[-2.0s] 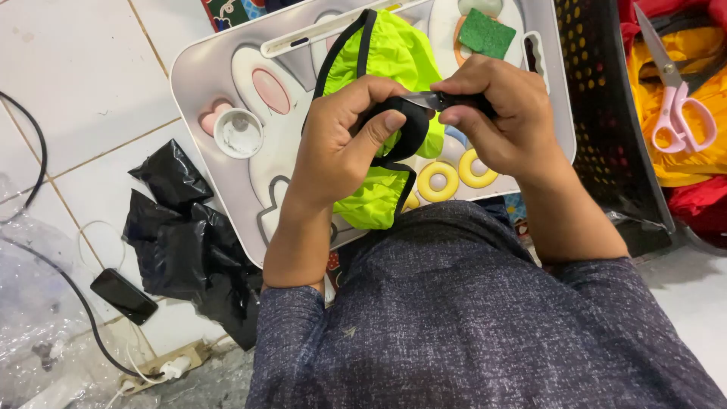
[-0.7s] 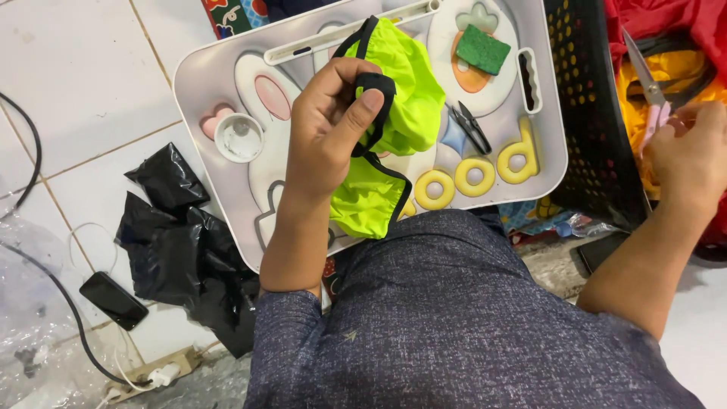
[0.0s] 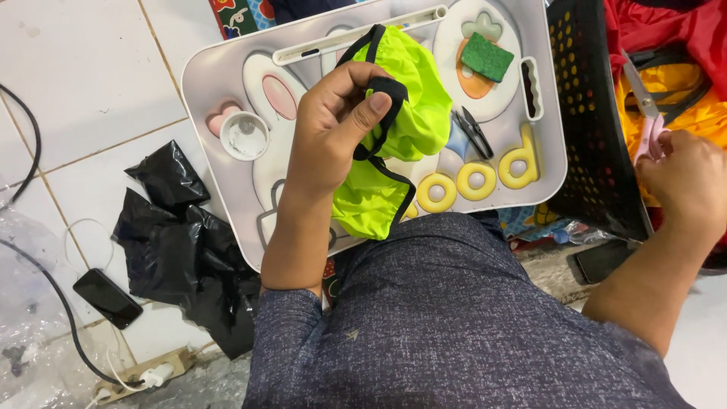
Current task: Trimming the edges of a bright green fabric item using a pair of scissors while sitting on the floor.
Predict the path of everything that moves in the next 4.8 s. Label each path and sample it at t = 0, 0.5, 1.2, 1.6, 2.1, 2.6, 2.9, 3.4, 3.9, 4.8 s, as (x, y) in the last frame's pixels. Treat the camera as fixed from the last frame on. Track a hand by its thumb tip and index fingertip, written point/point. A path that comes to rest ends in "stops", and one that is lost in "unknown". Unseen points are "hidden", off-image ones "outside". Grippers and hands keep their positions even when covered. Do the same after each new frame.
pink-handled scissors: (652, 117) (715, 173) (483, 134) (487, 133) (497, 132) (490, 134) (510, 122) (479, 133) (590, 79) (650, 109)
left hand: (387, 101)/(391, 82) (399, 116)/(396, 105) (409, 132)/(409, 113) (408, 133)/(395, 119) (409, 134)/(407, 114) (410, 136)/(401, 118) (401, 123)/(400, 105) (401, 120)/(400, 98) (384, 114)/(399, 90) (381, 106)/(384, 90)
right hand: (650, 160)/(662, 146) (718, 160)/(717, 147) (482, 189)/(509, 149) (512, 157)/(518, 151) (498, 181)/(526, 144) (503, 169)/(520, 144) (493, 190)/(527, 143) (496, 177)/(503, 152) (562, 118)/(582, 122) (649, 139)/(660, 137)

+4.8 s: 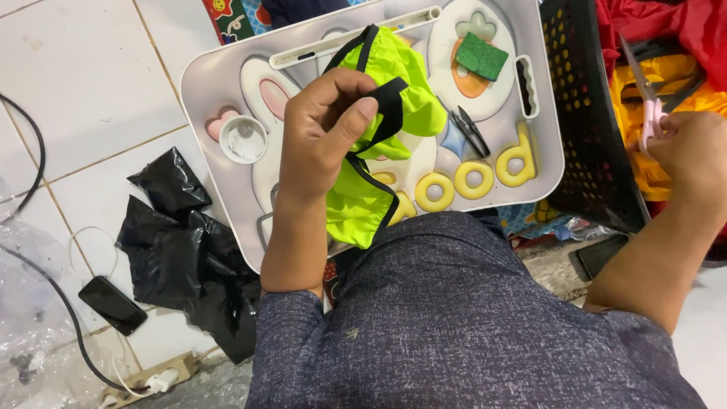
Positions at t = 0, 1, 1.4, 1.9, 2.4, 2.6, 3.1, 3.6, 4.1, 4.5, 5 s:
bright green fabric item with black trim: (384, 131) (375, 123) (403, 139) (423, 127) (403, 149) (438, 136) (438, 132) (431, 133) (421, 118) (395, 106) (393, 122)
pink-handled scissors: (651, 105) (678, 101) stops
white lap table with bunny print: (373, 127) (373, 127) (373, 127) (373, 127) (373, 127) (373, 127) (373, 127) (373, 127) (373, 127) (372, 105) (388, 118)
left hand: (372, 109)/(375, 94) (393, 128)/(408, 104) (386, 134)/(382, 131) (408, 159)/(397, 93) (387, 58)/(378, 33) (443, 144)/(381, 85) (314, 95)/(314, 95) (416, 125)/(426, 107) (397, 87)/(392, 59) (251, 184)/(207, 161) (264, 170)/(242, 145)
right hand: (651, 135)/(662, 133) (414, 118)/(421, 96) (446, 91)/(452, 76) (497, 46)/(500, 32) (429, 128)/(441, 125) (503, 82)/(502, 85) (544, 86)/(518, 84) (475, 85)/(507, 59) (424, 84)/(424, 67) (426, 72)/(421, 59) (409, 102)/(403, 99)

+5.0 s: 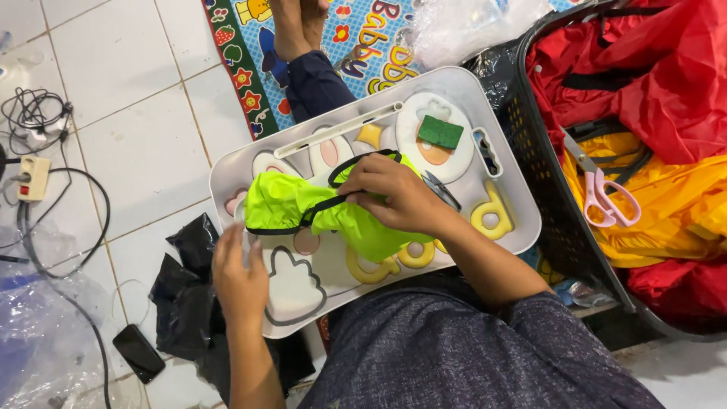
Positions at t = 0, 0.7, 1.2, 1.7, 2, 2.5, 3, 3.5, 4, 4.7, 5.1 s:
bright green fabric item with black trim: (335, 210) (351, 207) (339, 207) (336, 209) (324, 202) (332, 194) (337, 207) (331, 196) (320, 198) (337, 193) (338, 199)
white lap table with bunny print: (375, 202) (408, 204) (415, 206) (378, 210) stops
left hand: (257, 243)/(242, 223) (356, 171)/(356, 170) (345, 164)/(351, 163) (346, 179)/(344, 172) (314, 172)/(311, 177) (294, 186)/(295, 191) (321, 196)/(315, 195) (318, 190)/(307, 182) (318, 190)/(313, 187) (324, 195)/(324, 187) (302, 182)/(307, 196)
right hand: (349, 195)/(342, 194) (548, 148)/(562, 134) (560, 171)/(567, 171) (349, 188)/(341, 162) (335, 166)/(335, 157) (368, 145)/(367, 120) (368, 166)/(361, 151) (347, 168)/(363, 165) (331, 178)/(339, 170) (334, 174)/(358, 165) (336, 175)/(358, 165)

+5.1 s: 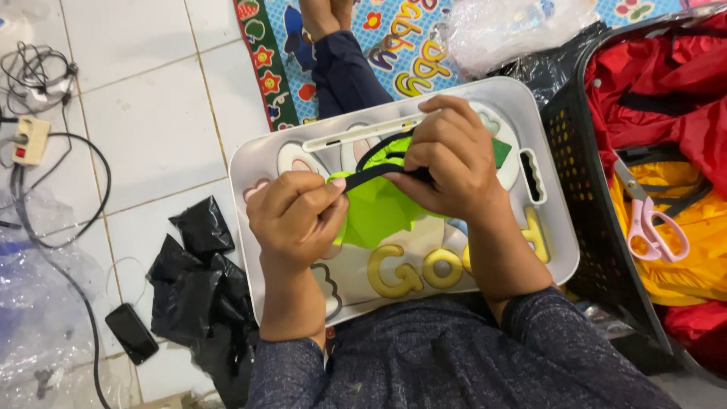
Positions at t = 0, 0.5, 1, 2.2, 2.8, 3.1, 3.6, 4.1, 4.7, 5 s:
bright green fabric item with black trim: (378, 199) (392, 168) (393, 174) (391, 165) (391, 169) (391, 171) (394, 171) (392, 169) (385, 188) (378, 188)
left hand: (334, 174)/(339, 191) (377, 178)/(370, 187) (373, 179)/(370, 185) (379, 192)/(384, 183) (380, 186)/(384, 187) (373, 189)/(368, 200) (379, 192)/(379, 195) (379, 189)/(377, 194) (357, 176)/(361, 170) (355, 173)/(358, 182)
right hand: (382, 172)/(406, 160) (384, 181)/(407, 170) (391, 176)/(430, 173) (390, 183)/(415, 185) (392, 188)/(417, 195) (396, 183)/(423, 193) (395, 185)/(418, 194) (390, 181)/(413, 185) (409, 145)/(405, 155) (413, 141)/(406, 153)

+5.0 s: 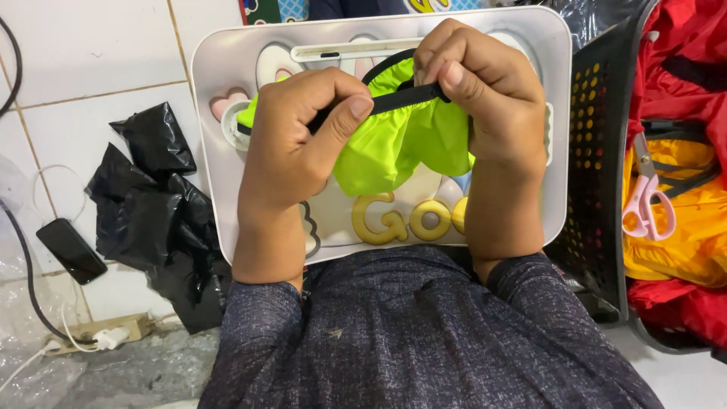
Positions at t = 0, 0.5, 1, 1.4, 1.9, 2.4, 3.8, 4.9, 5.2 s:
left hand: (369, 104)/(368, 117) (363, 109)/(355, 121) (341, 114)/(342, 131) (335, 117)/(345, 124) (369, 117)/(374, 113) (338, 104)/(335, 126) (330, 109)/(341, 112) (353, 141)/(358, 127) (374, 132)/(374, 120)
right hand: (446, 69)/(430, 86) (423, 106)/(424, 93) (461, 80)/(448, 77) (465, 79)/(441, 71) (407, 109)/(410, 67) (474, 71)/(470, 69) outside/(527, 390) (438, 85)/(444, 90) (389, 118)/(400, 93)

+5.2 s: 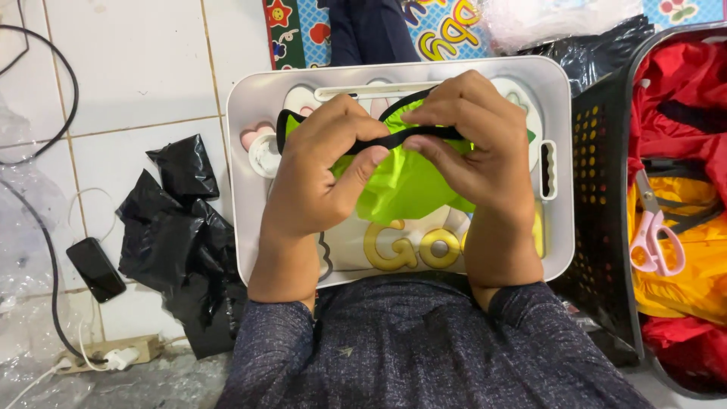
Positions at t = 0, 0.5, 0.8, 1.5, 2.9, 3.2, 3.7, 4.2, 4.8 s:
bright green fabric item with black trim: (400, 161) (386, 139) (386, 144) (400, 151) (409, 160) (396, 159) (400, 146) (399, 147) (406, 154)
left hand: (386, 154)/(386, 144) (357, 123)/(362, 138) (363, 140)/(365, 151) (337, 123)/(348, 126) (370, 160)/(382, 150) (380, 147)/(389, 134) (366, 128)/(359, 146) (344, 126)/(352, 141) (387, 135)/(373, 127)
right hand: (399, 143)/(409, 122) (456, 122)/(470, 134) (457, 132)/(465, 137) (469, 112)/(462, 113) (445, 114)/(444, 124) (390, 155)/(401, 113) (446, 108)/(461, 138) (442, 111)/(454, 127) (432, 122)/(431, 107)

